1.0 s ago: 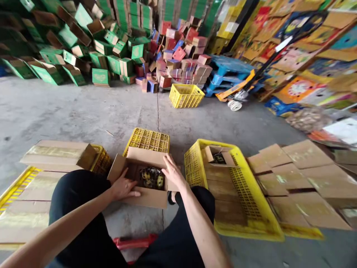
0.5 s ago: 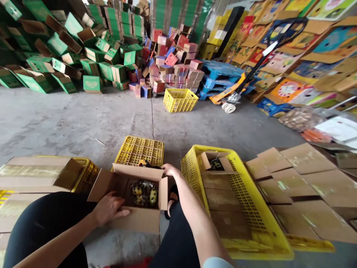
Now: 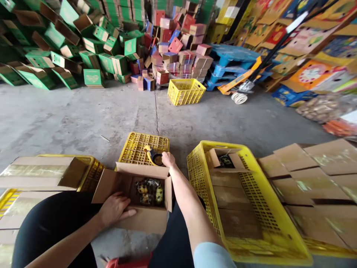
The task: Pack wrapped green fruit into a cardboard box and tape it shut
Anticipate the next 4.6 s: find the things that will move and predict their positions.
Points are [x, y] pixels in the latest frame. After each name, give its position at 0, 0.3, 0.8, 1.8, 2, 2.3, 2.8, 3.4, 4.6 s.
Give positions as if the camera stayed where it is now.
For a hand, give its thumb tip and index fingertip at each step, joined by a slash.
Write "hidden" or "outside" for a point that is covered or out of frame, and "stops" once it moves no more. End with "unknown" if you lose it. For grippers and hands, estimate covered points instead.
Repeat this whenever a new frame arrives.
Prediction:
open brown cardboard box: [138, 195] [134, 197] [130, 205] [139, 200] [135, 205] stops
plastic-wrapped green fruit: [143, 191] [143, 191] [143, 191] [137, 185] [139, 186] [136, 189] [142, 189] [138, 189] [135, 193]
left hand: [135, 211]/[127, 208] [136, 211]/[126, 207] [135, 207]/[128, 204] [131, 190]/[134, 183] [133, 193]/[137, 187] [126, 189]/[132, 185] [138, 193]/[140, 186] [134, 194]/[133, 188] [130, 197]/[135, 182]
right hand: [159, 161]/[161, 157] [161, 157]/[163, 154] [147, 201]/[146, 200] [145, 189]/[148, 182] [148, 190]/[151, 186] [154, 187]/[154, 190] [146, 199]/[147, 196] [146, 202]/[149, 197] [154, 194]/[154, 192]

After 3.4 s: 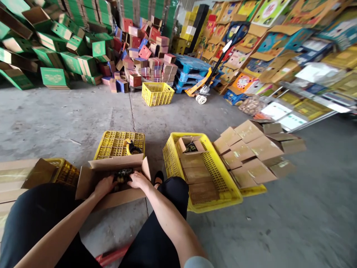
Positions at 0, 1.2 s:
right hand: [127, 184]/[130, 180] [134, 176]/[134, 176]

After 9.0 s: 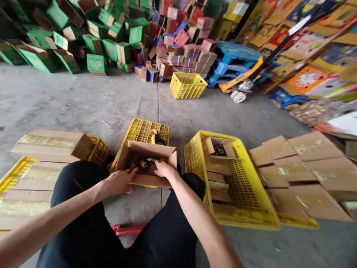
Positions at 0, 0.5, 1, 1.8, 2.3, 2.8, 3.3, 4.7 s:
plastic-wrapped green fruit: [142, 165] hidden hidden [137, 162] [136, 162] [134, 163] [134, 164] [143, 167]
left hand: [130, 186]/[138, 171] [140, 169]/[145, 162] [139, 163]/[142, 163] [136, 156]/[138, 157] [135, 155]/[138, 156] [133, 153]/[136, 154] [134, 154]/[137, 156] [146, 161]/[147, 158]
right hand: [158, 171]/[155, 163] [155, 168]/[156, 160] [149, 170]/[155, 164] [154, 167]/[150, 166] [155, 174]/[154, 171] [153, 174]/[145, 165] [157, 166]/[157, 162] unknown

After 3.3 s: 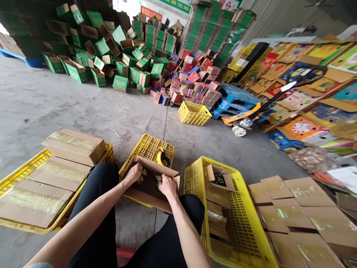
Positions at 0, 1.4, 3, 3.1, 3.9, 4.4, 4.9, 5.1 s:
plastic-wrapped green fruit: [159, 179] hidden [158, 194] [156, 192] [157, 194] [160, 179] [158, 173] [160, 173]
plastic-wrapped green fruit: [141, 176] [148, 181] hidden hidden [148, 187] stops
left hand: [140, 167]/[142, 169] [149, 176]/[150, 174] [143, 185]/[144, 184] [146, 191]/[145, 190] [144, 182]/[144, 183] [155, 174]/[158, 175] [155, 173]/[155, 162] [155, 170]/[155, 167]

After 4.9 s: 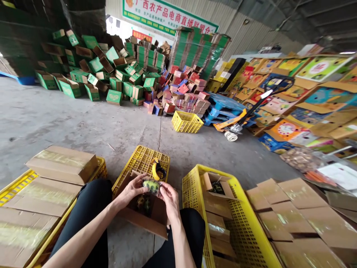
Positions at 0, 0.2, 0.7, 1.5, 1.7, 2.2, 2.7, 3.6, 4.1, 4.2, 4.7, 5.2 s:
left hand: [148, 186]/[148, 174] [148, 183]/[149, 179] [146, 184]/[146, 183] [143, 179]/[141, 182] [143, 181]/[142, 183] [141, 178]/[142, 180] [142, 184]/[142, 185] [142, 180]/[145, 179] [144, 188]/[146, 182] [144, 189]/[146, 182] [144, 186]/[146, 184] [145, 189]/[146, 183]
right hand: [162, 186]/[160, 182] [164, 184]/[162, 181] [164, 186]/[161, 183] [163, 184]/[162, 185] [164, 185]/[162, 185] [159, 190]/[158, 192] [159, 187]/[161, 184] [163, 186]/[163, 187] [168, 184]/[157, 187] [162, 186]/[156, 188] [155, 193]/[155, 184] [157, 189]/[155, 184]

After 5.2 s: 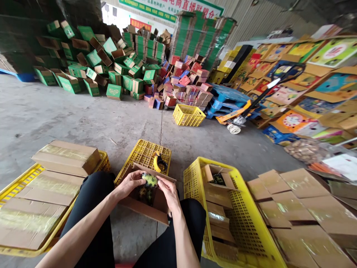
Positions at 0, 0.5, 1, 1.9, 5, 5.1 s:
left hand: [146, 181]/[147, 174] [148, 183]/[150, 175] [148, 184]/[151, 175] [146, 182]/[146, 174] [140, 197]/[145, 197] [140, 197]/[145, 196]
right hand: [158, 180]/[156, 176] [158, 181]/[157, 175] [154, 185]/[155, 175] [159, 185]/[158, 171] [146, 203]/[143, 199] [147, 203]/[142, 199]

